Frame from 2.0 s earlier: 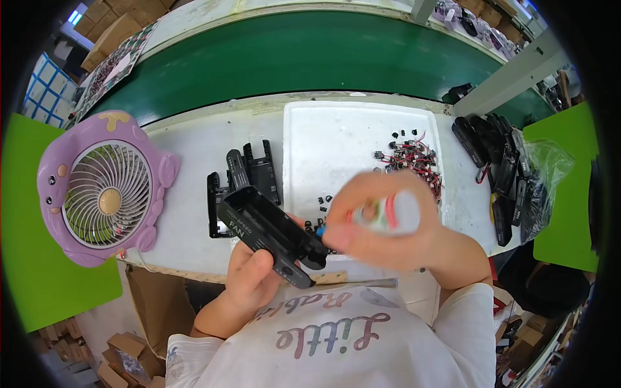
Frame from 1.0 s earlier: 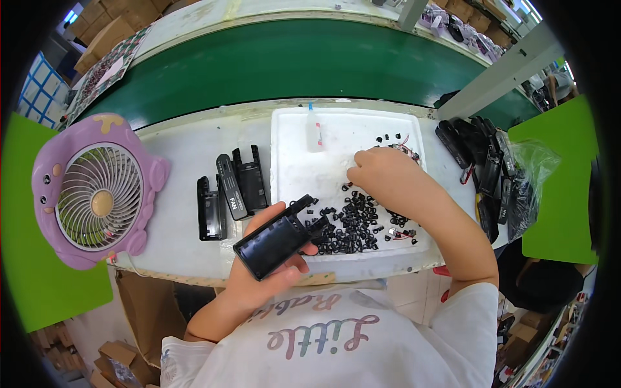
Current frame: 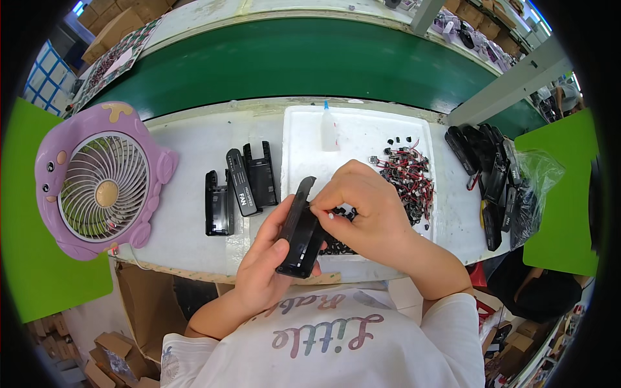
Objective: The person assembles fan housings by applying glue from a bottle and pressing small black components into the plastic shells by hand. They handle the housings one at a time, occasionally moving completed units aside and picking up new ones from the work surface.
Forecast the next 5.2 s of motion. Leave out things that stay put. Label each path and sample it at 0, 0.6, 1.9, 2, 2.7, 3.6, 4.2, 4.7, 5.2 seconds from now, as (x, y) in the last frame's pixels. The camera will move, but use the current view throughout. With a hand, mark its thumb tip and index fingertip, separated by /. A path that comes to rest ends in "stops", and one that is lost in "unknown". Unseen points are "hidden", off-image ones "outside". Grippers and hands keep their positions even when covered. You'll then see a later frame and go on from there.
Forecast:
black plastic fan housing: (302, 231) (301, 231) (357, 81) (367, 82) stops
bunch of black fan housings: (487, 160) (487, 160) (487, 160) (487, 160) (487, 160) (491, 170) (470, 167) (467, 163) (465, 159)
left hand: (281, 239)/(293, 196) (285, 239)/(298, 198) (222, 208)/(202, 179) (223, 207)/(202, 177) (249, 203)/(231, 163) (459, 160)/(454, 172) (460, 173)/(451, 176) (474, 171)/(443, 163) (475, 156)/(448, 155)
right hand: (327, 211)/(329, 211) (320, 217)/(323, 213) (363, 95)/(364, 94) (365, 97)/(365, 95) (499, 150)/(505, 146) (456, 171)/(455, 160) (482, 140)/(487, 142) (474, 130)/(479, 136) (466, 143)/(474, 125)

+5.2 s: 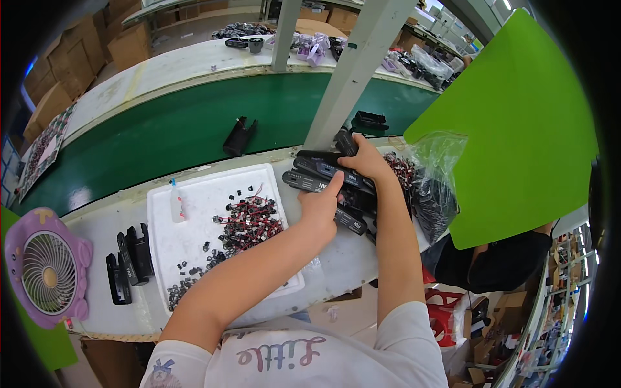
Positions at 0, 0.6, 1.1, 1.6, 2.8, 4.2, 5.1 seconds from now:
bunch of black fan housings: (340, 179) (338, 170) (335, 152) (257, 143) (110, 271) (103, 275) (103, 275)
black plastic fan housing: hidden hidden hidden hidden (284, 187) (340, 164) (158, 328)
left hand: (341, 174)/(320, 182) (342, 177)/(328, 175) (337, 169)/(320, 164) (256, 189)/(239, 171) (107, 286)/(92, 280) (111, 330)/(86, 323) (182, 332)/(166, 293)
right hand: (340, 162)/(349, 140) (355, 156)/(364, 130) (357, 143)/(378, 120) (289, 135)/(316, 99) (111, 264)/(110, 230) (349, 173)/(343, 165) (204, 288)/(200, 279)

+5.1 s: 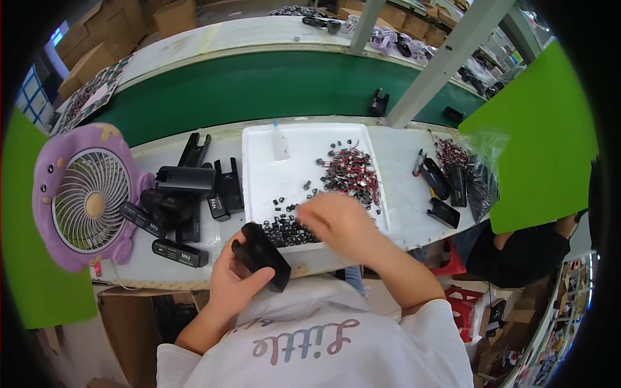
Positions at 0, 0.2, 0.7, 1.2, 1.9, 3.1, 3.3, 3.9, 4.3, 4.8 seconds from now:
black plastic fan housing: (262, 257) (254, 262) (261, 235) (267, 218) (260, 194) (263, 215) (263, 212) (274, 223) (271, 217) (275, 216)
small black plastic component: hidden (309, 185) (298, 200) (283, 198) (298, 191) (285, 212) (290, 213) (286, 219) stops
left hand: (270, 272)/(254, 230) (244, 255)/(257, 235) (254, 221)/(275, 210) (263, 219)/(278, 205) (247, 203)/(255, 192) (243, 211)/(269, 208) (250, 211)/(269, 203) (286, 226)/(282, 201) (287, 226)/(276, 197) (282, 217)/(281, 196)
right hand: (305, 223)/(302, 214) (316, 185)/(312, 182) (302, 197)/(308, 193) (295, 210)/(291, 200) (305, 200)/(304, 192) (292, 220)/(287, 203) (294, 222)/(289, 206) (295, 229)/(292, 216) (296, 232)/(288, 218) (306, 213)/(294, 195)

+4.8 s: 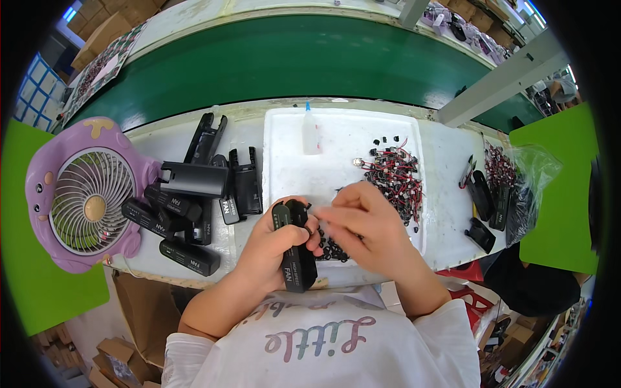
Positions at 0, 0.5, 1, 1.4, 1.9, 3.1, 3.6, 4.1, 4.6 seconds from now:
glue bottle with blue tip: (310, 133) (310, 133) (310, 133) (310, 133) (310, 133) (310, 133) (312, 134) (373, 238) (363, 243)
black plastic fan housing: (295, 246) (295, 254) (292, 257) (304, 261) (299, 256) (312, 246) (280, 243) (284, 259) hidden
small black plastic component: (308, 237) (310, 233) (306, 237) (320, 230) (327, 212) hidden hidden hidden hidden
left hand: (304, 233)/(306, 201) (311, 245)/(307, 210) (310, 251)/(307, 215) (313, 267)/(314, 207) (306, 264)/(304, 204) (318, 275)/(303, 216) (262, 242)/(282, 211) (273, 271)/(285, 217) unknown
right hand: (333, 229)/(322, 211) (325, 249)/(319, 233) (325, 258)/(315, 241) (328, 240)/(329, 230) (337, 225)/(338, 216) (316, 236)/(323, 228) (324, 137)/(311, 127) (333, 241)/(342, 223) (324, 251)/(326, 232)

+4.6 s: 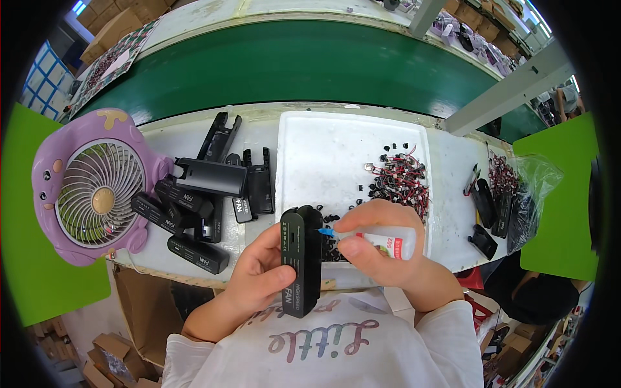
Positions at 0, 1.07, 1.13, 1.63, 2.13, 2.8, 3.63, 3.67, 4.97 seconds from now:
glue bottle with blue tip: (378, 242) (345, 135) (345, 135) (345, 135) (345, 135) (345, 135) (345, 135) (345, 135) (382, 237)
black plastic fan housing: hidden (249, 254) (252, 253) (268, 249) (279, 250) (286, 257) (297, 263) (297, 263) (275, 238)
small black plastic component: hidden (317, 207) (319, 208) (312, 203) (317, 223) (317, 237) (321, 231) (321, 231) hidden
right hand: (339, 250)/(340, 232) (329, 203)/(329, 196) (326, 213)/(329, 207) (323, 211)/(316, 203) (329, 228)/(324, 220) (330, 244)/(330, 236) (327, 238)/(331, 226) (327, 239)/(331, 227) (338, 251)/(344, 243)

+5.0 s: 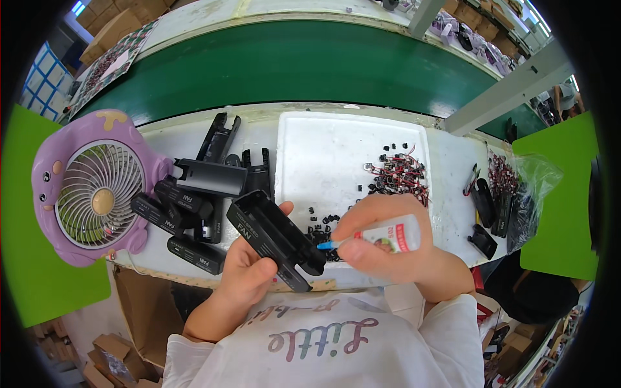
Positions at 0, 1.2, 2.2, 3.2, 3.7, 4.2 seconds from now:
glue bottle with blue tip: (381, 238) (333, 138) stops
black plastic fan housing: (275, 239) (263, 245) (301, 235) (306, 226) (303, 221) (336, 167)
small connector with red wires: (370, 168) hidden (315, 213) (309, 206) (311, 197) (348, 145)
left hand: (267, 264)/(282, 211) (289, 268)/(266, 209) (282, 237)/(295, 202) (292, 230)/(299, 198) (278, 212)/(300, 189) (281, 229)/(279, 186)
right hand: (337, 252)/(343, 243) (349, 137)/(337, 126) (325, 217)/(322, 210) (317, 215)/(316, 207) (326, 204)/(329, 188) (340, 216)/(350, 205)

